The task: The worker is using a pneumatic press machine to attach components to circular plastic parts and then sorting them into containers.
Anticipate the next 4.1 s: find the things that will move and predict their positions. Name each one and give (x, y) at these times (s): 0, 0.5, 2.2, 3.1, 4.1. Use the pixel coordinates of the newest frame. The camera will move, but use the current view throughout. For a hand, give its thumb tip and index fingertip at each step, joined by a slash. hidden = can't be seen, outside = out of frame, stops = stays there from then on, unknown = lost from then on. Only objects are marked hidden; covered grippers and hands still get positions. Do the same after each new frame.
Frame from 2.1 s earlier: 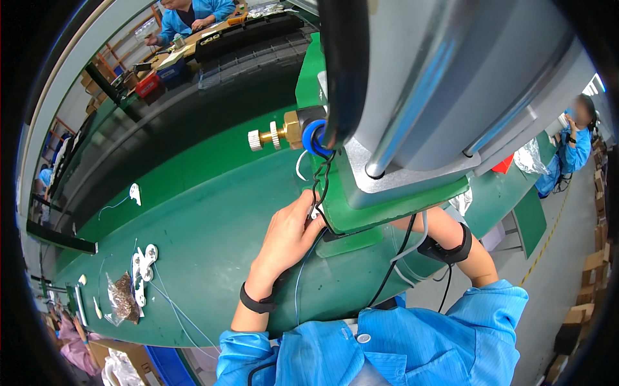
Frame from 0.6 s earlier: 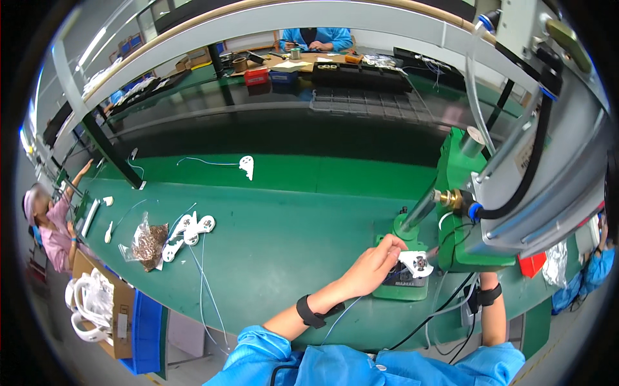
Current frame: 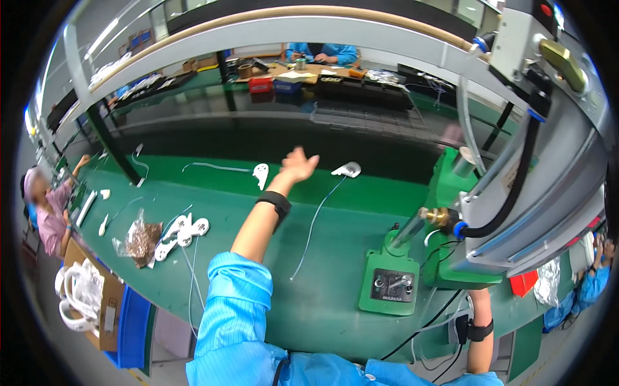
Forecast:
white round plastic part with blue wire: (260, 174) (298, 166) (429, 290) hidden (396, 272)
left hand: (316, 159)/(297, 150) (278, 171)/(279, 161) (395, 290)/(393, 270) (378, 284)/(383, 274) (388, 283)/(393, 268)
right hand: (462, 279)/(463, 269) (479, 284)/(485, 275) (412, 283)/(414, 263) (480, 308)/(498, 298) (453, 259)/(454, 253)

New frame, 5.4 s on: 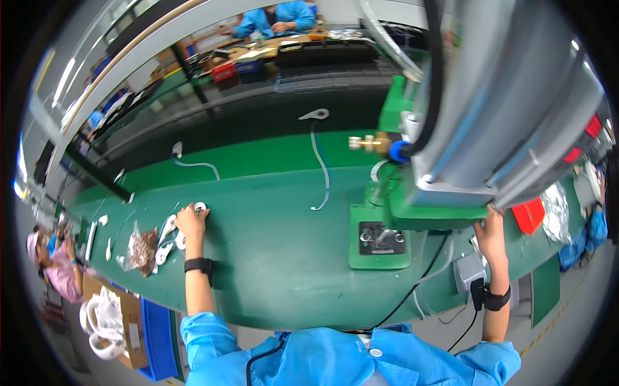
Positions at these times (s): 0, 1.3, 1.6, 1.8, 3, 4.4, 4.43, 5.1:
white round plastic part with blue wire: (199, 209) hidden hidden hidden (372, 228) (373, 120) stops
white round plastic part with blue wire: (177, 150) (177, 150) (177, 150) (177, 150) (177, 150) (177, 150) (177, 150) (276, 177)
left hand: (207, 210)/(192, 206) (380, 248)/(378, 223) (390, 245)/(383, 220) (394, 246)/(381, 225) (382, 247)/(367, 217) (329, 129)/(316, 122) (323, 128)/(306, 122) (279, 211)/(291, 205)
right hand: (474, 218)/(474, 211) (467, 219)/(467, 214) (434, 223)/(437, 203) (400, 231)/(397, 219) (478, 247)/(497, 224) (465, 239)/(466, 233) (471, 246)/(472, 240) (458, 245)/(458, 240)

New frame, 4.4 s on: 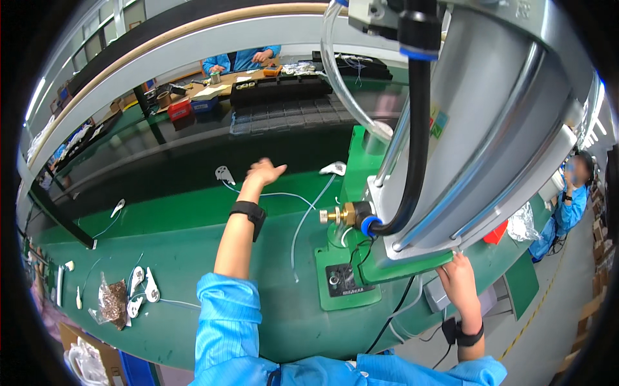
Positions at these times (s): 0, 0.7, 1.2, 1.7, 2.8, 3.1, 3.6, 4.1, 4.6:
white round plastic part with blue wire: (224, 175) (246, 240) (279, 269) (391, 289) (387, 284) (384, 283) (393, 285) (405, 287) (361, 269)
left hand: (282, 170)/(265, 164) (246, 261)/(257, 254) (280, 275)/(262, 252) (364, 290)/(362, 270) (361, 289)/(349, 268) (361, 289)/(347, 268) (361, 290)/(348, 257) (337, 280)/(333, 274) (331, 256)/(340, 261)
right hand: (440, 271)/(440, 266) (427, 272)/(427, 268) (428, 277)/(427, 271) (418, 274)/(417, 266) (367, 272)/(362, 259) (373, 273)/(367, 260) (444, 272)/(454, 257) (429, 255)/(432, 243) (408, 221)/(409, 208)

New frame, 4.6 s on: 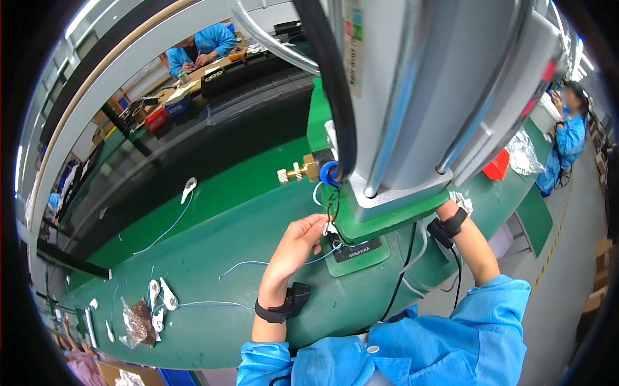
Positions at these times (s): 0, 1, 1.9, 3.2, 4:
white round plastic part with blue wire: (189, 188) (215, 179) (364, 240) hidden (359, 243)
left hand: (324, 221)/(335, 224) (221, 185)/(215, 181) (356, 245)/(350, 230) (361, 243)/(350, 227) (330, 244)/(327, 227)
right hand: (403, 169)/(400, 155) (465, 196)/(464, 190) (451, 206)/(448, 200) (370, 228)/(364, 212) (450, 218)/(463, 194)

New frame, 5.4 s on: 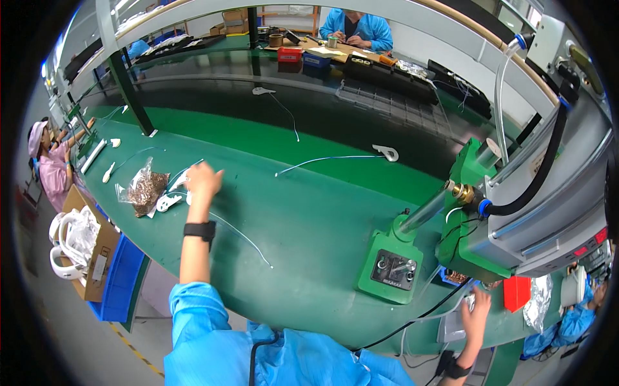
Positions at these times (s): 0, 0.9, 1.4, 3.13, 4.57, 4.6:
white round plastic part with blue wire: (190, 193) (265, 206) (299, 249) hidden (421, 271) (421, 269)
left hand: (222, 173)/(203, 166) (275, 219)/(263, 197) (291, 286)/(321, 232) (404, 280)/(401, 254) (391, 250)/(387, 247) (392, 249)/(386, 249)
right hand: (464, 304)/(474, 290) (454, 268)/(458, 262) (455, 263)/(460, 254) (430, 271)/(429, 262) (464, 306)/(483, 298) (464, 305)/(482, 297)

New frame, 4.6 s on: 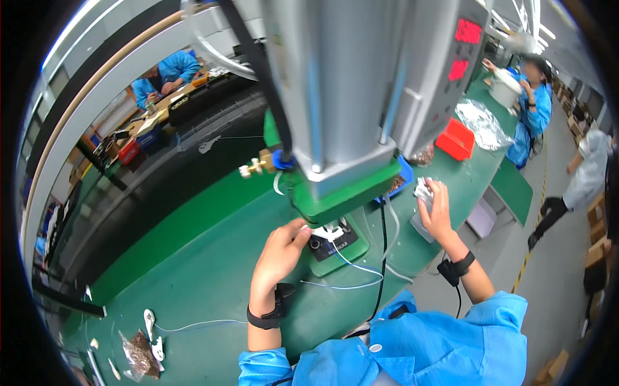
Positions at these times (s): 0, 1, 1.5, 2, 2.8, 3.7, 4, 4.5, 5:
white round plastic part with blue wire: (328, 233) (158, 190) (158, 190) (158, 190) (158, 190) (158, 190) hidden hidden hidden
white round plastic part with blue wire: (208, 145) (208, 145) (208, 145) (240, 170) (231, 256) (217, 299) (254, 293) (357, 227) (362, 222)
left hand: (307, 229)/(307, 231) (208, 161)/(192, 157) (266, 143)/(264, 120) (257, 178)/(257, 175) (234, 254)/(214, 244) (212, 302)/(200, 285) (243, 296)/(237, 280) (334, 245)/(317, 220) (344, 240)/(324, 219)
right hand: (422, 199)/(429, 179) (472, 231)/(486, 214) (491, 273)/(507, 258) (481, 251)/(493, 235) (416, 202)/(410, 183) (366, 225)/(350, 203) (488, 205)/(475, 195) (388, 174)/(390, 171) (376, 195)/(374, 187)

